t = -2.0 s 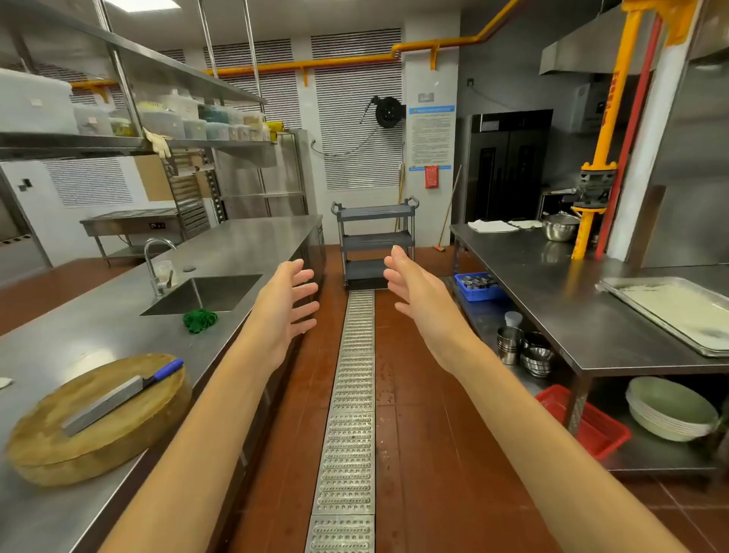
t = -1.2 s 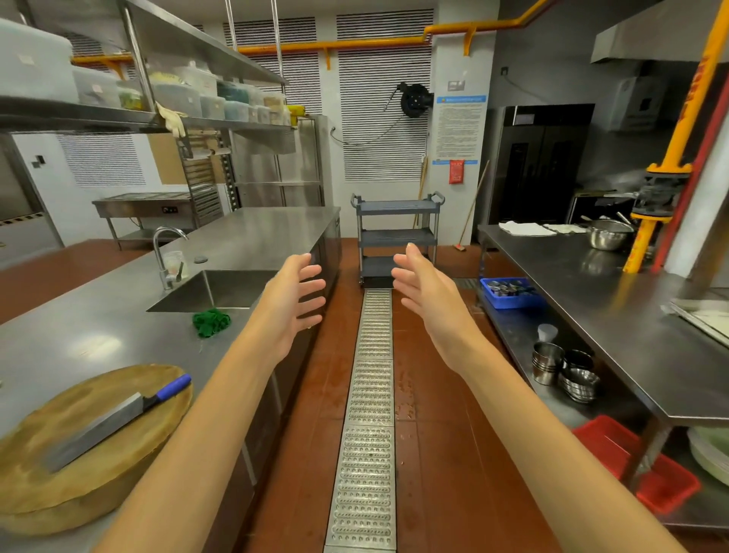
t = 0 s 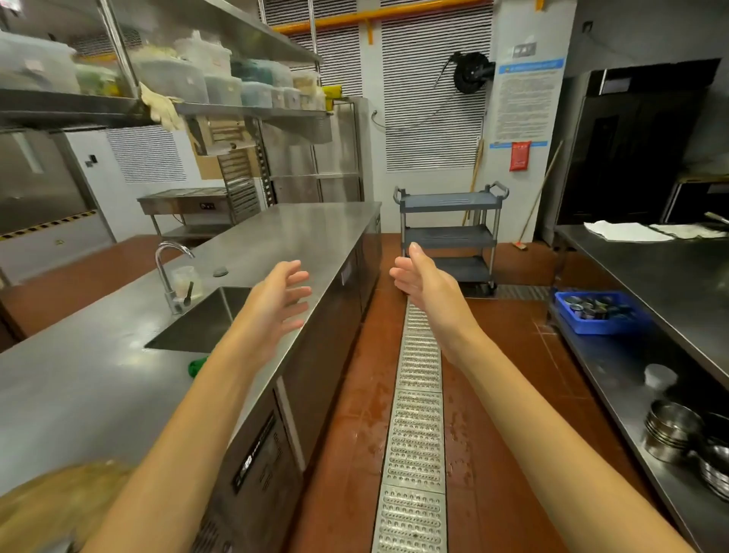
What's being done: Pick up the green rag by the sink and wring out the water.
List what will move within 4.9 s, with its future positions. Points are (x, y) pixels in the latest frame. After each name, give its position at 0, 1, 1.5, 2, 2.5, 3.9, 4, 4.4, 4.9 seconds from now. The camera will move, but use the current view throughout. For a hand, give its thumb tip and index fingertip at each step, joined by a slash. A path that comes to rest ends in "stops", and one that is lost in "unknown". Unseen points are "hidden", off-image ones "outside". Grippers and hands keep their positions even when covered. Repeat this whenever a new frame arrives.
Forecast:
green rag: (197, 367) (197, 367) (197, 367) (197, 367) (197, 367) (212, 367) (213, 372) (217, 378) (226, 374)
left hand: (297, 264)/(313, 276) (263, 220)/(274, 229) (249, 208)/(258, 216) (249, 195)/(253, 203) (209, 210)/(213, 219) (188, 342)/(195, 346) (191, 346)/(196, 352) (195, 354)/(195, 360) (208, 344)/(213, 350)
right hand: (411, 246)/(397, 255) (320, 202)/(320, 212) (295, 191)/(294, 200) (288, 182)/(282, 193) (251, 194)/(243, 206) (200, 335)/(201, 343) (204, 346)/(205, 348) (215, 360)/(217, 356) (234, 353)/(225, 355)

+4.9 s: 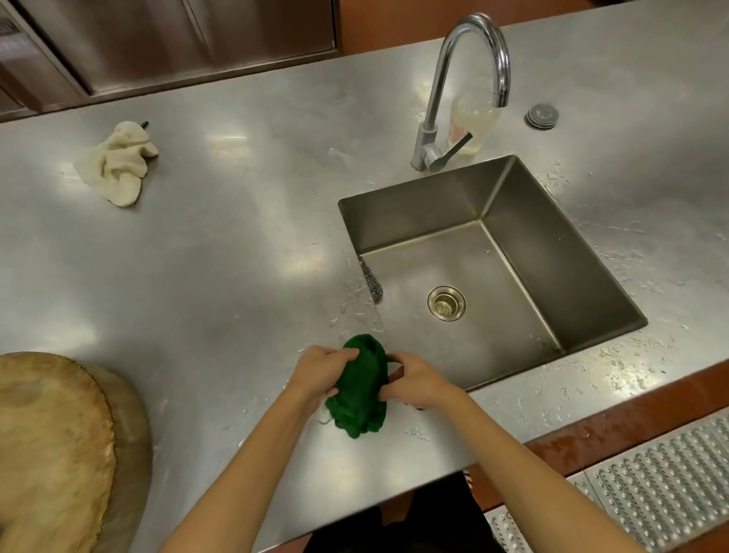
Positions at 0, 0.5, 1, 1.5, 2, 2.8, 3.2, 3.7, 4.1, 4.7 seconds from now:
green rag: (360, 387) (455, 309) (513, 247) (507, 227) (496, 208) (521, 156) (525, 184) (500, 192) (513, 187) (509, 184)
left hand: (357, 350)/(355, 366) (469, 262)/(467, 279) (518, 241)/(515, 279) (528, 186)/(530, 200) (536, 166)/(522, 176) (585, 152)/(573, 136) (581, 172)/(578, 154) (537, 153)/(534, 158) (556, 151)/(529, 164) (548, 168)/(564, 150)
right hand: (381, 400)/(379, 363) (488, 300)/(456, 298) (530, 213)/(532, 213) (543, 190)/(535, 200) (548, 250)/(552, 167) (556, 213)/(565, 202) (570, 230)/(559, 219) (549, 219)/(571, 157) (554, 203)/(571, 148) (547, 238)/(560, 224)

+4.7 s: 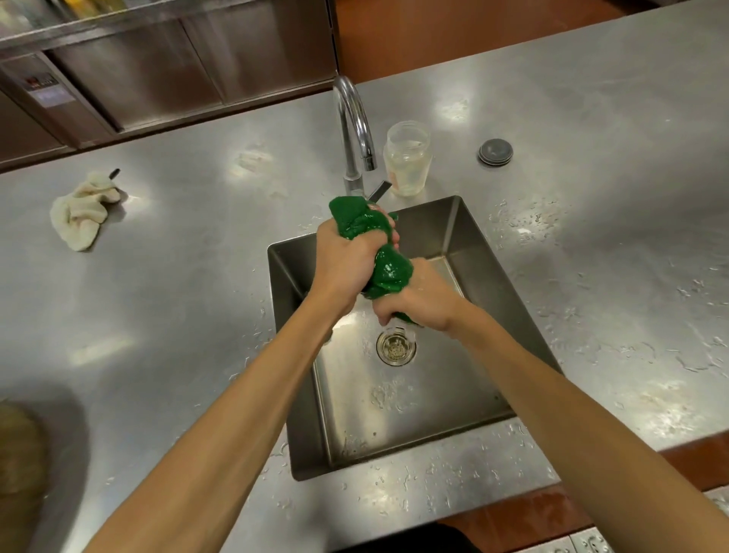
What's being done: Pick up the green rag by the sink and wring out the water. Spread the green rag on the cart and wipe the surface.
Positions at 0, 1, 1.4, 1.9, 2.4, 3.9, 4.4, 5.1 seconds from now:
green rag: (375, 251) (370, 304) (372, 281) (386, 279) (374, 252) (375, 297) (446, 299) outside
left hand: (382, 246)/(388, 230) (395, 269)/(382, 282) (390, 273)/(381, 260) (395, 267)/(401, 257) (391, 251)/(384, 233) (313, 223)/(336, 245) (310, 217)/(329, 242) outside
right hand: (382, 321)/(392, 307) (386, 357)/(399, 282) (371, 315)/(381, 294) (371, 337)/(379, 328) (370, 324)/(360, 314) (394, 240)/(403, 249) (511, 244)/(558, 215) outside

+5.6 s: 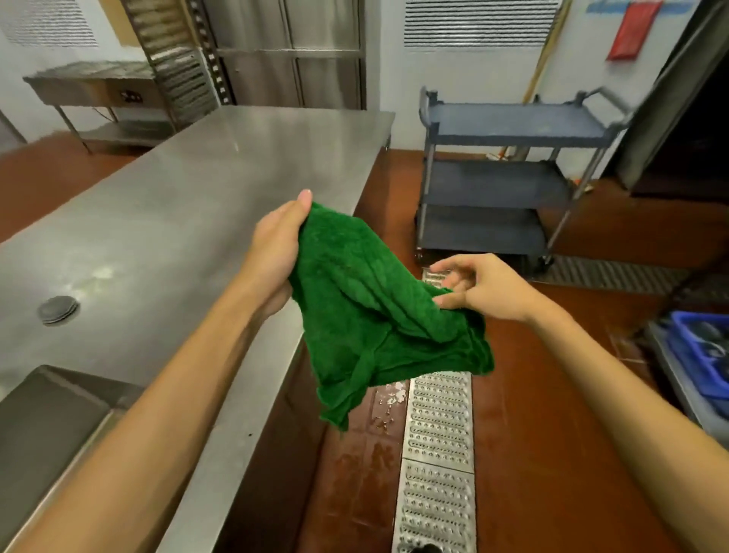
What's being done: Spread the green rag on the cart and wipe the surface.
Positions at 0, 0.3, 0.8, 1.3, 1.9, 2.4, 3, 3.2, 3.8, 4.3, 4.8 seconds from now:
green rag: (374, 314) (462, 269) (509, 232) (517, 193) (497, 146) (525, 112) (527, 87) (523, 77) (501, 64) (491, 50) (491, 54)
left hand: (313, 193)/(327, 219) (411, 150)/(423, 176) (496, 129)/(480, 146) (479, 140)/(480, 128) (460, 104)/(465, 108) (510, 96)/(491, 91) (520, 102)/(511, 93) (513, 89)/(501, 98) (482, 48)/(481, 51) (486, 19)/(479, 24) (486, 35)/(477, 36)
right hand: (433, 303)/(428, 274) (526, 239)/(536, 262) (608, 165)/(601, 171) (551, 142)/(567, 145) (552, 134)/(554, 111) (558, 79)/(554, 78) (553, 39)/(547, 37) (550, 33)/(543, 30) (542, 26)/(540, 29) (513, 37)/(522, 26) (515, 29)/(515, 34)

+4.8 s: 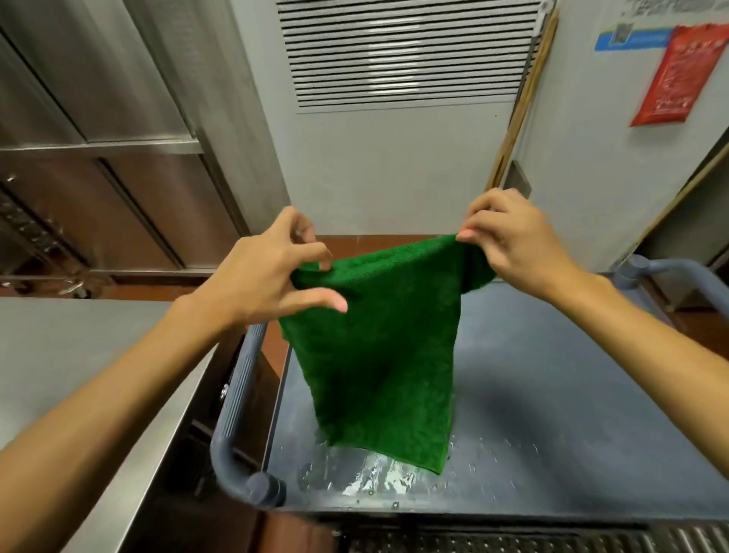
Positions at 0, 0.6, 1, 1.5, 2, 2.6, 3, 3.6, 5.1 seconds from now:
green rag: (382, 342) (372, 330) (361, 298) (346, 229) (360, 368) (363, 385) stops
left hand: (343, 301)/(324, 271) (316, 247)/(313, 251) (301, 222)/(291, 224) (286, 182)/(271, 172) (323, 439)/(311, 430) (325, 482)/(313, 485) (325, 466)/(317, 469) (311, 489)/(318, 486) (352, 447)/(337, 427)
right hand: (460, 232)/(464, 236) (414, 289)/(418, 269) (416, 196)/(442, 218) (400, 151)/(434, 168) (399, 426)/(422, 437) (405, 452)/(423, 477) (388, 494)/(403, 464) (395, 453)/(398, 448) (376, 450)/(383, 417)

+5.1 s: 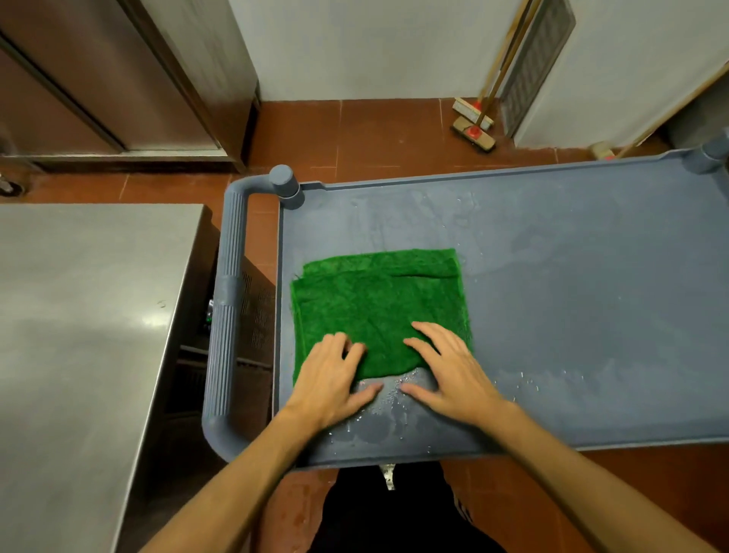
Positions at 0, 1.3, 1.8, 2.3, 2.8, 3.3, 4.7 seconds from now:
green rag: (380, 314) (369, 235) (369, 249) (374, 262) (379, 293) (372, 323) (385, 458)
left hand: (376, 382)/(355, 358) (343, 268)/(324, 269) (369, 244)/(349, 211) (369, 267)/(350, 234) (377, 310)/(356, 273) (372, 345)/(350, 303) (367, 488)/(353, 467)
right hand: (406, 384)/(409, 344) (436, 274)/(428, 260) (391, 232)/(399, 199) (395, 261)/(403, 227) (401, 307)/(403, 269) (397, 338)/(396, 299) (410, 478)/(394, 449)

